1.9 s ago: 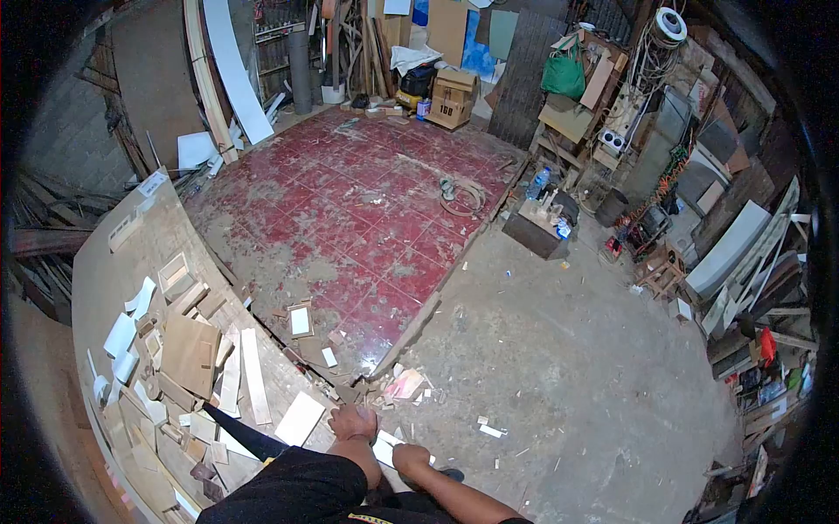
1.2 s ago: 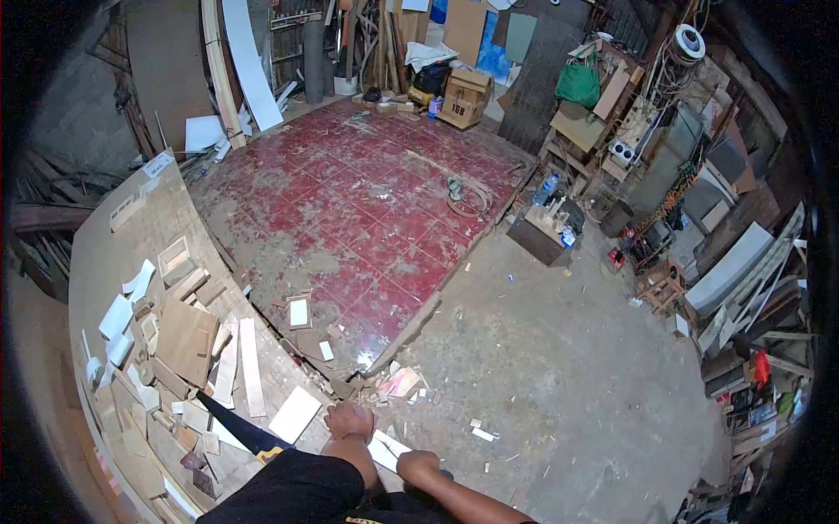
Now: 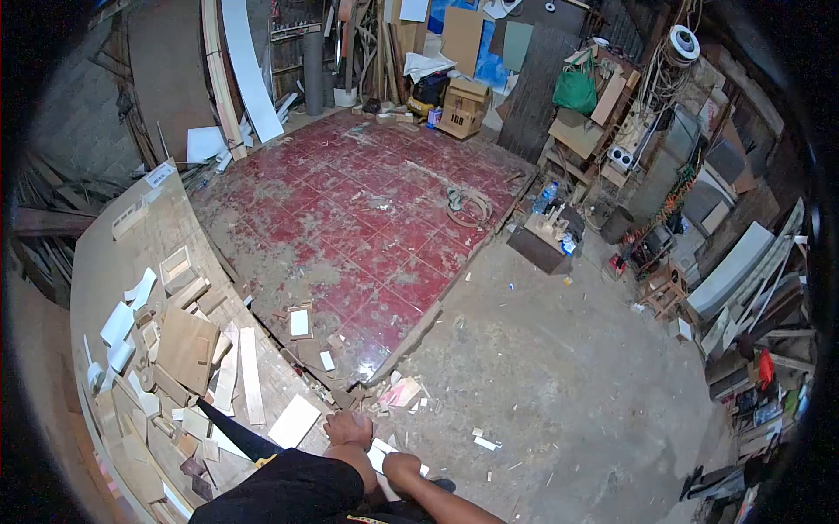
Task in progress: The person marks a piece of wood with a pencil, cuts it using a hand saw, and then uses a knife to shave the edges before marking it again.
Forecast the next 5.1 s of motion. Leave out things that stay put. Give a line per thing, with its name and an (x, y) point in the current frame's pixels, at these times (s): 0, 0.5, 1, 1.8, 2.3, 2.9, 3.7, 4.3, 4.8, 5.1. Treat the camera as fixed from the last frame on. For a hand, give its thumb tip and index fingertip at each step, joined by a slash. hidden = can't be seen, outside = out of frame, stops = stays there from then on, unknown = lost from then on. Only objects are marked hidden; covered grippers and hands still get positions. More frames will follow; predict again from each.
right hand: (391, 467)/(393, 467) (394, 464)/(394, 465) (393, 463)/(394, 463) (397, 469)/(398, 468) (401, 477)/(402, 476) (391, 467)/(394, 469) (405, 477)/(405, 478) (396, 470)/(398, 470) (390, 464)/(393, 465) (395, 469)/(397, 469)

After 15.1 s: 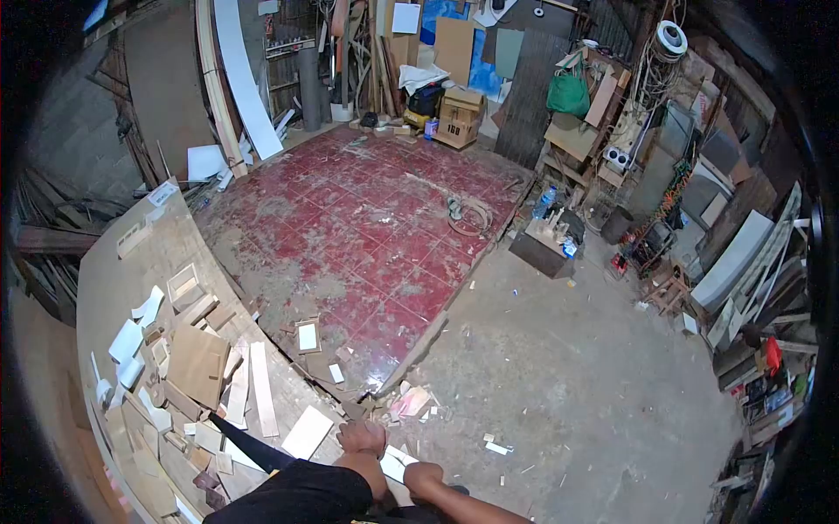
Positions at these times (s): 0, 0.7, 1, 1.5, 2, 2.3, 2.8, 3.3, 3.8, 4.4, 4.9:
right hand: (414, 480)/(413, 479) (411, 474)/(412, 474) (409, 474)/(409, 475) (410, 468)/(412, 470) (415, 481)/(417, 480) (404, 471)/(405, 469) (406, 473)/(401, 468) (399, 476)/(397, 470) (407, 472)/(405, 468) (415, 480)/(415, 477) (414, 479)/(410, 475)

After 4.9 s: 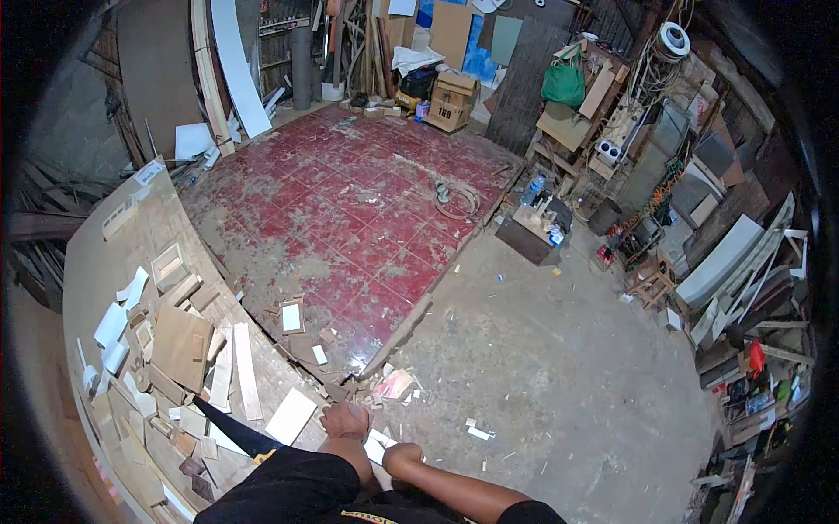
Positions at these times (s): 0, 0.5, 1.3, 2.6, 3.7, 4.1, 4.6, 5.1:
right hand: (398, 463)/(394, 459) (393, 460)/(393, 458) (399, 464)/(397, 460) (387, 458)/(388, 455) (362, 442)/(371, 447) (372, 439)/(379, 445) (366, 443)/(368, 446) (364, 440)/(365, 443)

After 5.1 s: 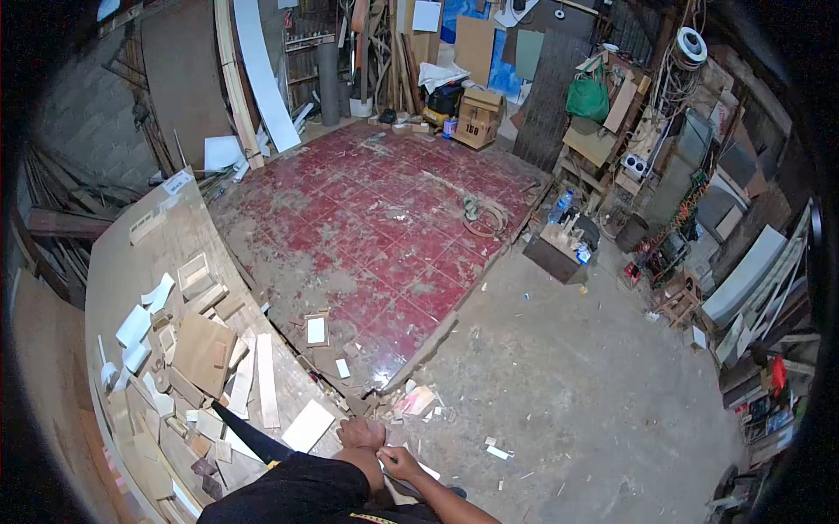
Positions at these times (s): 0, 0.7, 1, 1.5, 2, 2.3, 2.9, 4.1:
thin dark knife: (391, 457) (405, 465) (402, 475) (398, 467) (403, 462) (395, 466) (399, 462) (414, 470)
right hand: (378, 454)/(379, 457) (391, 457)/(397, 464) (387, 469)/(394, 471) (386, 464)/(394, 468) (389, 459)/(397, 464) (387, 463)/(394, 466) (385, 456)/(394, 462) (396, 467)/(404, 471)

